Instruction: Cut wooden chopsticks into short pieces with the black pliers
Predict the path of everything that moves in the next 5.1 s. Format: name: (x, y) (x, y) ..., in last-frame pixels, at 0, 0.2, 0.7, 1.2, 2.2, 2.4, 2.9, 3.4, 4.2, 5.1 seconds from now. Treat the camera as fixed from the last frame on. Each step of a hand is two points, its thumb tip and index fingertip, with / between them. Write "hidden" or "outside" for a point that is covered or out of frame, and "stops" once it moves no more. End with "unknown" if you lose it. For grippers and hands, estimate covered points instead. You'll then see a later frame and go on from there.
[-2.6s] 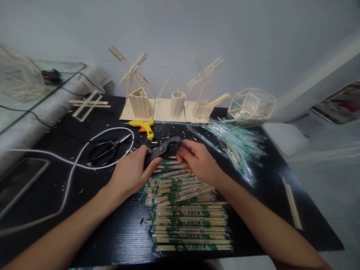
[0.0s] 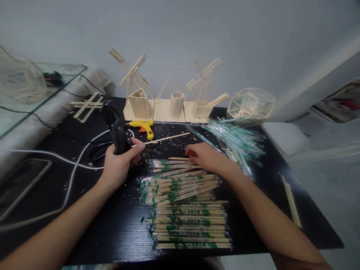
black pliers: (117, 130) (117, 131) (104, 128) (116, 128) (182, 117) (183, 118) (179, 113) (176, 109) (151, 81) (173, 105)
bare wooden chopstick: (160, 140) (161, 142) (155, 142) (152, 150) (181, 143) (181, 143) (180, 141) (179, 141) (168, 132) (181, 144)
bare wooden chopstick: (180, 158) (180, 158) (181, 157) (185, 140) (181, 144) (180, 144) (180, 142) (178, 145) (176, 150) (176, 150)
bare wooden chopstick: (181, 160) (181, 160) (181, 160) (181, 160) (181, 160) (181, 160) (181, 160) (181, 160) (181, 160) (186, 130)
left hand: (144, 144)/(140, 147) (145, 144)/(140, 147) (136, 137)/(131, 142) (144, 141)/(140, 145) (183, 133)/(181, 131) (182, 134)/(180, 132) (182, 133)/(180, 131) (182, 132)/(178, 131) (171, 115)/(165, 116) (182, 129)/(179, 128)
right hand: (192, 158)/(186, 157) (192, 158)/(186, 158) (193, 156)/(188, 160) (186, 144)/(187, 144) (177, 146)/(178, 145) (176, 148)/(177, 146) (176, 149)/(178, 151) (176, 153)/(178, 154) (190, 153)/(187, 154) (181, 143)/(183, 140)

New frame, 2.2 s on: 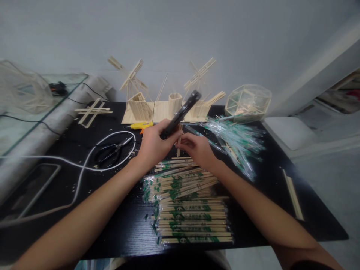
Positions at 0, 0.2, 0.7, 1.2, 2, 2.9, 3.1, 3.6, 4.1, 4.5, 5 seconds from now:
black pliers: (179, 117) (179, 119) (175, 113) (172, 110) (146, 86) (168, 107) (173, 113) (175, 114) (173, 112) (173, 111) (177, 114)
bare wooden chopstick: (179, 143) (179, 142) (178, 141) (177, 140) (165, 132) (179, 143) stops
bare wooden chopstick: (183, 158) (183, 158) (183, 158) (183, 158) (183, 158) (182, 130) (180, 139) (179, 141) stops
left hand: (180, 133)/(178, 131) (180, 134)/(178, 132) (179, 132)/(177, 131) (179, 131)/(175, 131) (167, 116)/(162, 117) (179, 129)/(175, 128) (181, 132)/(178, 130) (181, 133)/(177, 133) stops
right hand: (175, 145)/(177, 144) (175, 147)/(176, 146) (175, 148)/(177, 150) (176, 152)/(178, 153) (190, 152)/(186, 153) (179, 142)/(181, 139) (179, 143)/(179, 137) (178, 145)/(177, 141) (176, 149)/(179, 151) (176, 151)/(180, 152) (177, 145)/(176, 144)

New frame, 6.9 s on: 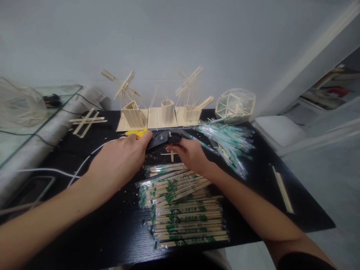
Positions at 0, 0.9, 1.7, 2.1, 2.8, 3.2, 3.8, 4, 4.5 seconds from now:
black pliers: (161, 139) (155, 146) (152, 150) (135, 147) (122, 147) stops
bare wooden chopstick: (172, 149) (175, 148) (178, 152) (178, 159) hidden hidden (182, 159) stops
bare wooden chopstick: (173, 148) (174, 146) (179, 151) (178, 157) hidden hidden (181, 156) stops
left hand: (135, 148)/(142, 144) (152, 154)/(147, 154) (157, 161)/(150, 170) (147, 156)/(138, 166) (138, 151)/(133, 158) stops
right hand: (170, 146)/(167, 148) (173, 149)/(170, 150) (177, 153)/(177, 158) (176, 159)/(175, 160) (159, 156)/(159, 156) (158, 154)/(157, 158) (188, 140)/(186, 139) (188, 141)/(185, 141) (171, 144)/(169, 146)

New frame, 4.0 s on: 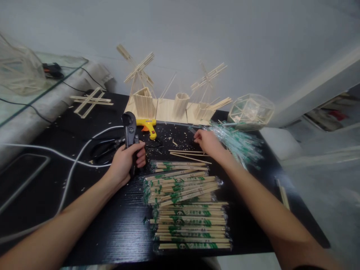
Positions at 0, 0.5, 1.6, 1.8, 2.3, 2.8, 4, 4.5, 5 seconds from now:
black pliers: (130, 135) (131, 136) (134, 135) (134, 135) (136, 136) (136, 136) (139, 137) (141, 138) (144, 138)
left hand: (147, 144)/(142, 147) (147, 145)/(142, 148) (151, 142)/(143, 149) (151, 142)/(143, 148) (153, 144)/(146, 151) (153, 145)/(146, 151) (154, 146)/(148, 152) (156, 148)/(150, 152) (156, 151)/(153, 156)
right hand: (196, 140)/(193, 140) (179, 141)/(177, 142) (261, 114)/(265, 115) (262, 113)/(263, 113) (210, 149)/(204, 150) (207, 152)/(206, 155) (224, 133)/(223, 135) (191, 154)/(190, 157) (215, 144)/(216, 145)

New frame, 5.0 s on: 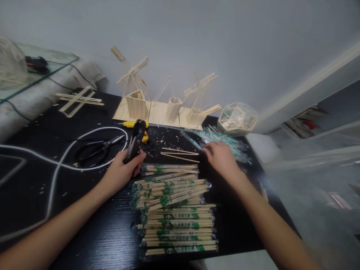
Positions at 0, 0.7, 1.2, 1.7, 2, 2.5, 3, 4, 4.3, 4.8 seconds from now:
black pliers: (135, 141) (136, 140) (141, 148) (141, 149) (134, 144) (121, 136) (119, 136) (129, 143) (126, 140) (126, 141)
pair of wooden chopsticks: (169, 167) (169, 167) (167, 166) (179, 147) (167, 157) (156, 165) (157, 167) (159, 164) stops
clear and green chopstick wrapper: (169, 167) (169, 167) (167, 166) (178, 146) (166, 156) (155, 164) (156, 166) (158, 163) stops
left hand: (148, 154)/(143, 159) (149, 153)/(143, 159) (150, 160)/(148, 160) (143, 157)/(139, 158) (146, 155)/(141, 157) (142, 150)/(136, 152) (140, 146)/(132, 158) (148, 154)/(140, 165) (145, 152)/(139, 158) (146, 153)/(141, 158)
right hand: (205, 148)/(206, 149) (206, 150)/(209, 146) (173, 171)/(168, 170) (180, 150)/(179, 151) (166, 162)/(167, 162) (157, 172)/(157, 173) (158, 172)/(161, 177) (158, 168)/(160, 172) stops

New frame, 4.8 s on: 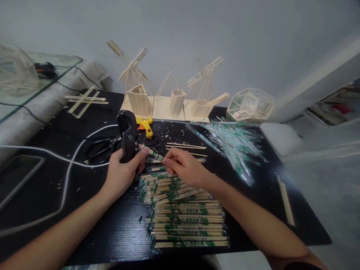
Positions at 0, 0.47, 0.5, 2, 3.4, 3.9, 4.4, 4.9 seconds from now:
black pliers: (128, 137) (128, 138) (128, 138) (122, 133) (107, 129) (123, 132) (130, 136) (128, 134)
pair of wooden chopsticks: (161, 158) (161, 158) (161, 158) (160, 158) (159, 143) (162, 152) (163, 155) (176, 153)
clear and green chopstick wrapper: (161, 158) (161, 158) (161, 158) (160, 158) (229, 124) (216, 128) hidden hidden
left hand: (149, 149)/(144, 154) (149, 149)/(143, 158) (149, 149)/(143, 158) (145, 145)/(141, 149) (133, 135)/(129, 142) (142, 141)/(137, 146) (148, 147)/(143, 151) (143, 142)/(143, 145)
right hand: (162, 160)/(167, 166) (162, 160)/(167, 167) (162, 161)/(166, 167) (162, 160)/(166, 167) (240, 125)/(237, 129) (221, 129)/(219, 126) (174, 162)/(171, 159) (184, 155)/(180, 155)

